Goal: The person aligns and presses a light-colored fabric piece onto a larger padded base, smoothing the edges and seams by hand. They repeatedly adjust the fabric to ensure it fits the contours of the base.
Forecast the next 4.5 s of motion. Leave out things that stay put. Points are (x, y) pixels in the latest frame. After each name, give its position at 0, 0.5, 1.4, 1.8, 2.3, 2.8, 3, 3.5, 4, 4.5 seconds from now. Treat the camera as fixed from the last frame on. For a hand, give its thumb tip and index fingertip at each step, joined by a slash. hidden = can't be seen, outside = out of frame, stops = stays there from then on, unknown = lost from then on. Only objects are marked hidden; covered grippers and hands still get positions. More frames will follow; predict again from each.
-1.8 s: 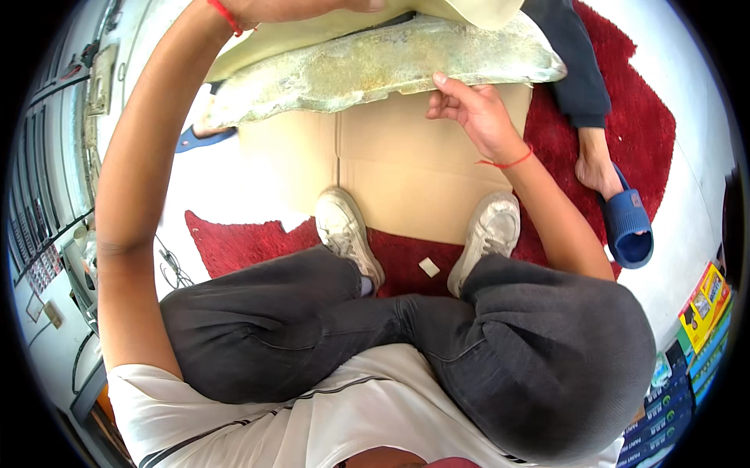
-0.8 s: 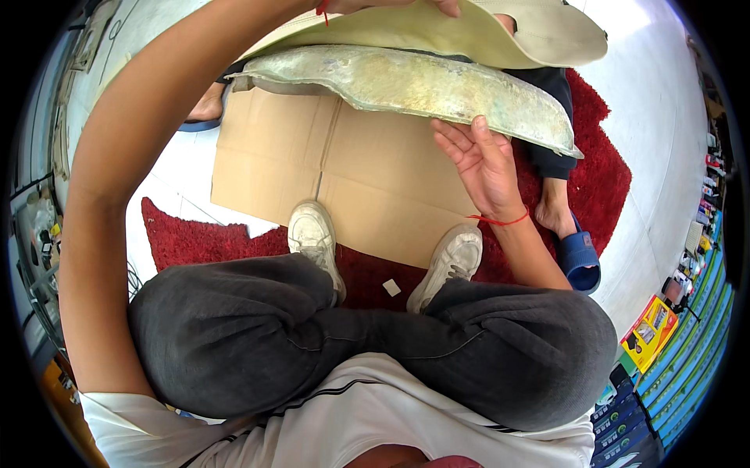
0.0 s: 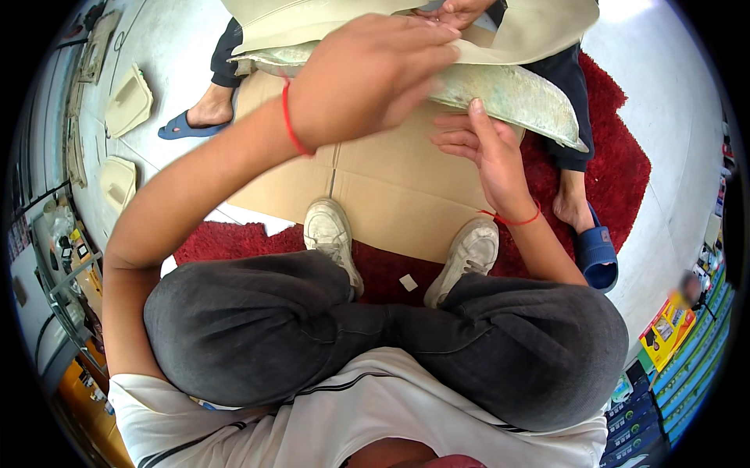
glue-coated greenish base panel: (469, 87) (404, 62) (375, 115) (335, 105) (365, 109) (430, 110) (425, 93) (410, 93) (332, 87) (414, 110)
beige leather cover: (516, 35) (496, 18) (362, 66) (360, 69) (373, 61) (428, 62) (437, 50) (438, 52) (448, 81) (403, 18)
left hand: (427, 88)/(447, 66) (406, 79)/(433, 92) (400, 128)/(416, 113) (390, 131)/(407, 111) (391, 121)/(412, 120) (377, 97)/(406, 123) (387, 98)/(438, 116) (448, 109)/(464, 117) (445, 103)/(468, 108) (370, 97)/(387, 94)
right hand: (476, 101)/(445, 116) (497, 91)/(499, 69) (396, 113)/(385, 112) (394, 134)/(392, 127) (399, 113)/(395, 98) (479, 83)/(474, 66) (471, 61)/(474, 65) (474, 76)/(478, 80) (473, 144)/(481, 138) (504, 113)/(496, 95)

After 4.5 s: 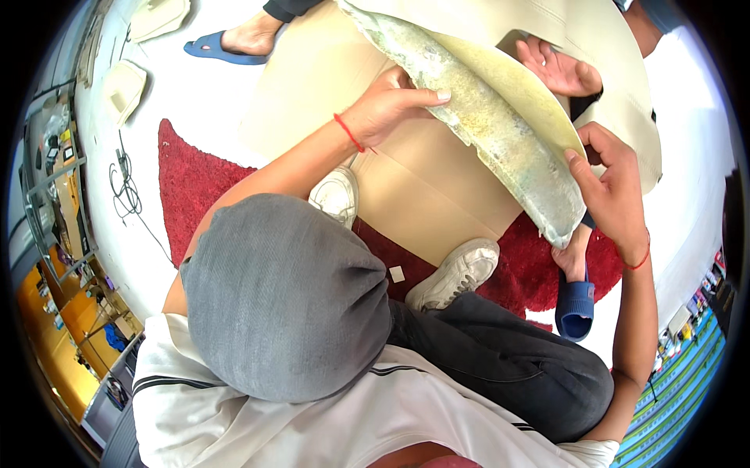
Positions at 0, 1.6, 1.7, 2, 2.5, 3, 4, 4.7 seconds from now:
glue-coated greenish base panel: (480, 117) (455, 113) (453, 114) (424, 77) (460, 111) (462, 134) (461, 99) (516, 105)
beige leather cover: (516, 29) outside outside outside (492, 2) (495, 9) outside (497, 39)
left hand: (444, 86)/(458, 89) (420, 70)/(435, 57) (418, 70)/(435, 57) (391, 55)/(425, 51) (396, 56)/(423, 54) (397, 65)/(421, 68) (406, 68)/(429, 61) (392, 100)/(407, 87)
right hand: (571, 162)/(570, 143) (417, 59)/(420, 53) (417, 61)/(419, 54) (441, 82)/(419, 52) (454, 70)/(426, 51) (442, 91)/(413, 76) (459, 53)/(463, 42) (416, 123)/(417, 107)

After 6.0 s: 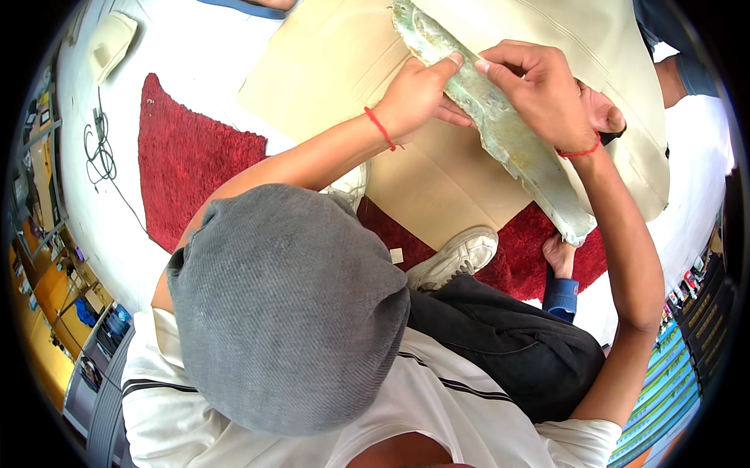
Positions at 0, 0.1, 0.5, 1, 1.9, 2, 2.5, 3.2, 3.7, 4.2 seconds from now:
glue-coated greenish base panel: (498, 123) (496, 125) (495, 133) (494, 140) (521, 138) (525, 131) (502, 145) (467, 92) (507, 152) (490, 123)
beige leather cover: (568, 41) (565, 42) (557, 44) (564, 50) (581, 50) (584, 41) (562, 54) stops
left hand: (462, 56)/(473, 70) (459, 58)/(468, 71) (454, 62)/(467, 71) (453, 73)/(468, 90) (492, 95)/(501, 96) (493, 92)/(500, 93) (473, 108)/(486, 102) (466, 58)/(484, 87) (459, 54)/(488, 87) (465, 60)/(483, 89)
right hand: (485, 66)/(480, 64) (478, 69)/(476, 67) (473, 72)/(470, 70) (476, 82)/(472, 81) (510, 78)/(513, 66) (511, 70)/(510, 65) (479, 87)/(476, 81) (492, 101)/(488, 95) (477, 89)/(474, 84) (531, 130)/(521, 88)

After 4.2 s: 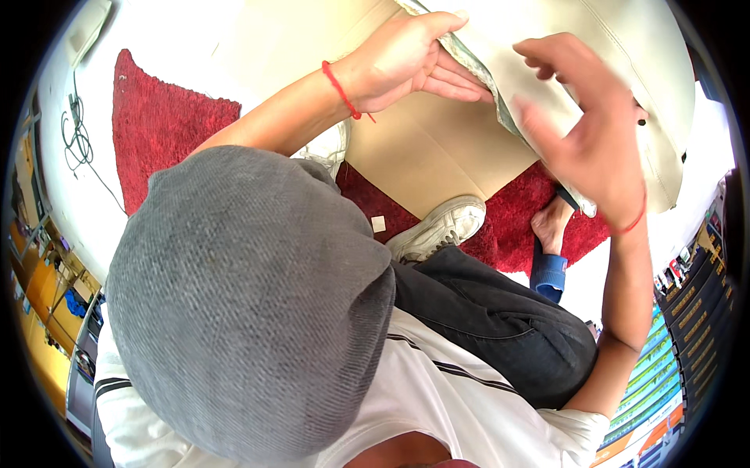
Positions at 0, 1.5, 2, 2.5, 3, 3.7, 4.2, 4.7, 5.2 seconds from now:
glue-coated greenish base panel: (490, 88) (480, 98) (558, 92) (549, 95) stops
beige leather cover: (574, 23) (546, 43) (529, 58) (515, 60) (516, 34) (510, 27) (518, 20) (521, 33) (514, 51)
left hand: (467, 18)/(484, 52) (466, 53)/(478, 62) (469, 70)/(477, 83) (457, 70)/(458, 83) (344, 15)/(386, 27) (364, 17)/(369, 22) (367, 32)/(384, 27) (355, 16)/(365, 15) (363, 16)/(387, 31)
right hand: (538, 99)/(530, 53) (515, 114)/(518, 111) (506, 142)/(509, 134) (482, 157)/(482, 136) (424, 88)/(421, 36) (403, 77)/(396, 24) (405, 54)/(396, 24) (372, 53)/(375, 11) (367, 89)/(369, 25)

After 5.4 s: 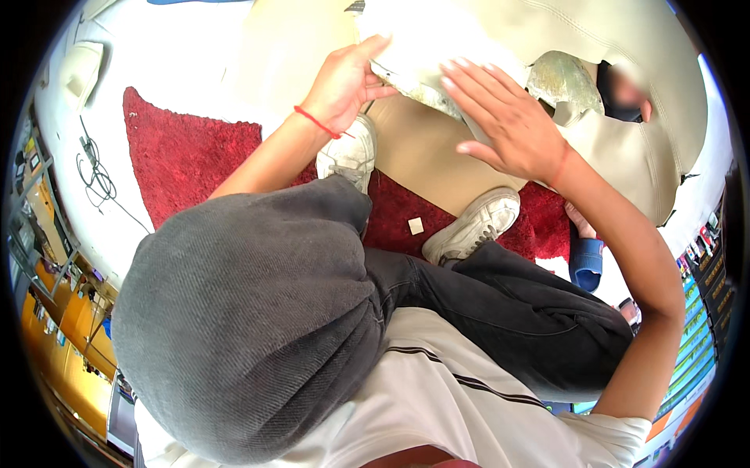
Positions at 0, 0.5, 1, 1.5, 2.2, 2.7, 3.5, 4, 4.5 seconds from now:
glue-coated greenish base panel: (560, 80) (562, 77) (591, 63) stops
beige leather cover: (516, 41) (505, 55) (530, 69) (493, 63) (510, 16) (499, 72) (546, 106) (545, 119) (546, 111)
left hand: (379, 31)/(397, 41) (362, 39)/(378, 46) (352, 24)/(353, 29) (440, 65)/(495, 39) (434, 77)/(474, 57) (436, 85)/(487, 57) (487, 95)/(525, 63) (498, 120)/(536, 75) (507, 102)/(537, 71)
right hand: (461, 144)/(450, 76) (521, 158)/(528, 106) (552, 152)/(554, 118) (526, 39)/(518, 39) (513, 90)/(518, 88) (515, 43)/(515, 41) (515, 181)/(502, 156) (544, 147)/(539, 140) (590, 112)/(570, 124)

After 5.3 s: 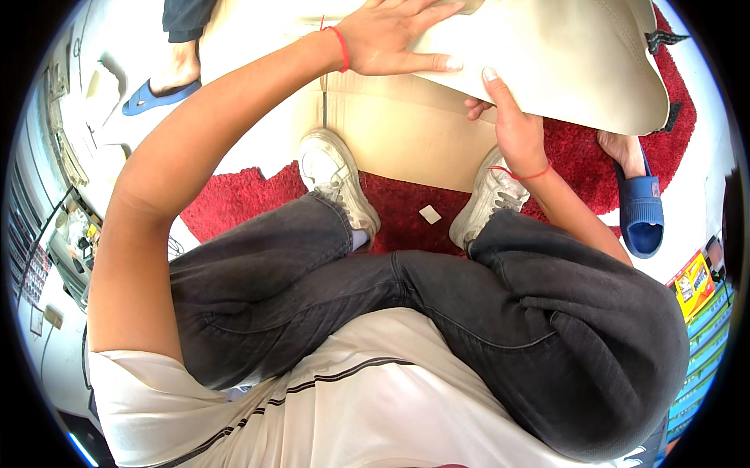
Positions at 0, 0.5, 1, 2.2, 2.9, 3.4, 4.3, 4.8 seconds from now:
beige leather cover: (516, 47) (490, 32) (452, 38) (477, 42) (485, 49) (497, 38) (440, 52) (428, 47)
left hand: (449, 65)/outside (478, 56)/outside (408, 22)/(416, 6) (457, 47)/outside (453, 59)/(454, 3) (484, 61)/(468, 10) (381, 38)/(397, 4) (391, 28)/(409, 7)
right hand: (488, 70)/(478, 65) (485, 70)/(483, 63) (488, 71)/(495, 61) (492, 76)/(490, 65) (513, 73)/(510, 62) (501, 73)/(502, 63) (463, 29)/(466, 27) (444, 23)/(451, 24)

